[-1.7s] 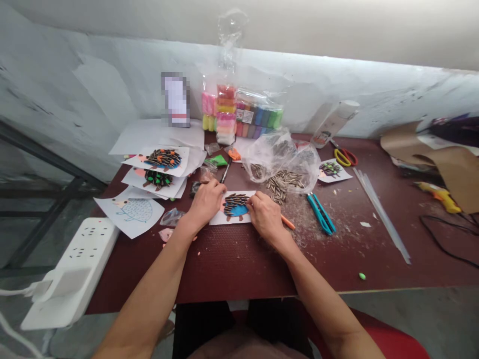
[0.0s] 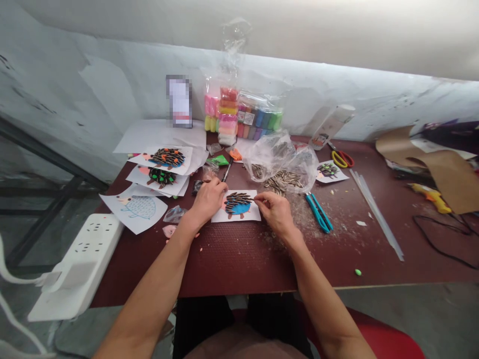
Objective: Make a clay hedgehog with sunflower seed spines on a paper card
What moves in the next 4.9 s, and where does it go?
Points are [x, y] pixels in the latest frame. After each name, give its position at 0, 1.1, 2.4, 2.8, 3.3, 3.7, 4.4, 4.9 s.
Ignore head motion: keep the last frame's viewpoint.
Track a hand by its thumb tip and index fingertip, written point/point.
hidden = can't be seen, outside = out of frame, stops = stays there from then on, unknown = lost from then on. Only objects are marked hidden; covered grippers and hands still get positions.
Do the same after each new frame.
sunflower seed: hidden hidden hidden hidden [267, 183] [251, 196] [242, 203] [242, 204]
right hand: [258, 201]/[252, 201] [254, 204]/[249, 206] [270, 195]/[266, 195] [269, 186]/[266, 188] [268, 185]/[266, 186] [254, 197]/[249, 197] [245, 204]/[242, 206] [245, 203]/[243, 207]

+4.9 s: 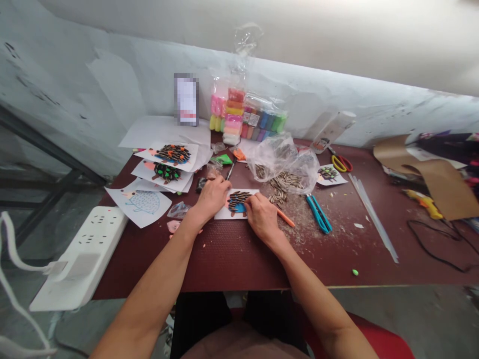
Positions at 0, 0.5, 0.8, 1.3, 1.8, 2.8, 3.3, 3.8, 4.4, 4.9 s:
right hand: [247, 202]/[245, 206] [247, 201]/[244, 203] [269, 193]/[265, 194] [272, 197]/[265, 195] [271, 198]/[269, 199] [253, 204]/[249, 206] [251, 203]/[248, 205] [250, 202]/[247, 205] [267, 196]/[263, 198] [272, 197]/[270, 198]

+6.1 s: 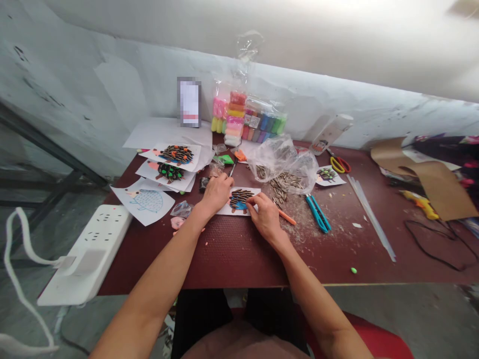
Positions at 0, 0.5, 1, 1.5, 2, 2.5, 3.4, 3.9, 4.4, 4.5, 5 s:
sunflower seed: hidden hidden hidden hidden hidden [258, 190] [244, 203] [241, 202] [241, 202] [241, 202] hidden
right hand: [248, 203]/[244, 204] [246, 202]/[244, 205] [245, 201]/[243, 205] [275, 195]/[270, 196] [274, 197]/[273, 200] [259, 195]/[254, 190] [247, 203]/[244, 205] [244, 202]/[241, 204] [243, 202]/[241, 204] [243, 201]/[241, 204] [260, 196]/[257, 198]

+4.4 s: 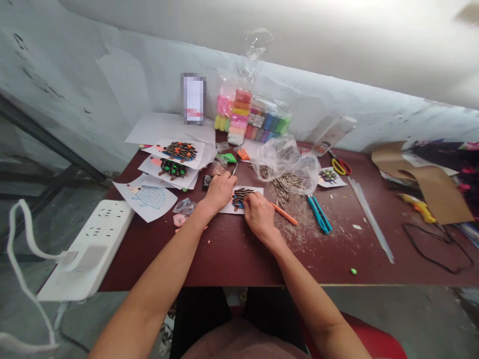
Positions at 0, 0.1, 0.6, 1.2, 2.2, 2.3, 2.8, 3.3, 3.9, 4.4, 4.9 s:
sunflower seed: hidden hidden hidden hidden [262, 196] [260, 197] [253, 202] [251, 202] [250, 202] hidden hidden
right hand: [245, 201]/[244, 203] [245, 200]/[244, 203] [262, 196]/[259, 197] [276, 200]/[277, 202] [264, 197]/[261, 198] [262, 199]/[260, 200] [256, 202]/[254, 206] [255, 203]/[253, 207] [254, 202]/[251, 205] [284, 192]/[280, 194] [276, 191]/[276, 192]

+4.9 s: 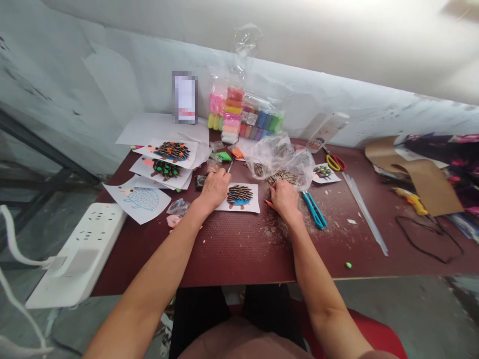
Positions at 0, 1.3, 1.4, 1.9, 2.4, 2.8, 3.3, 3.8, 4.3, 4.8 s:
right hand: [272, 188]/[271, 190] [258, 203]/[255, 207] [258, 203]/[255, 207] [256, 201]/[254, 205] [257, 204]/[255, 206] [257, 205]/[251, 203] [255, 203]/[249, 205] [253, 202]/[248, 205] [252, 202]/[248, 204] [269, 198]/[265, 199]

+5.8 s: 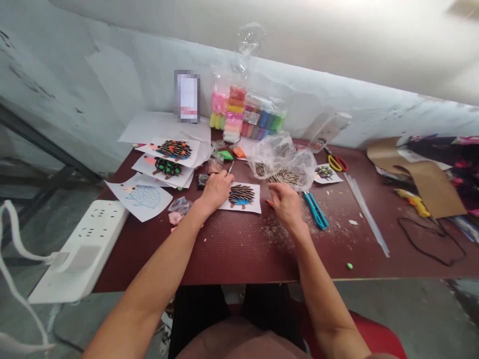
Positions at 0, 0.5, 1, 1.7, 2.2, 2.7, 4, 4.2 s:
sunflower seed: [268, 186] [246, 201] [243, 198] [241, 199] [241, 199] hidden hidden hidden
sunflower seed: hidden hidden hidden hidden hidden hidden [266, 187] [260, 195]
right hand: [271, 192]/[265, 189] [249, 202]/[245, 203] [246, 199]/[242, 202] [244, 199]/[241, 201] [243, 199]/[240, 201] [279, 191]/[275, 192] [269, 191]/[264, 190] [261, 196]/[257, 197]

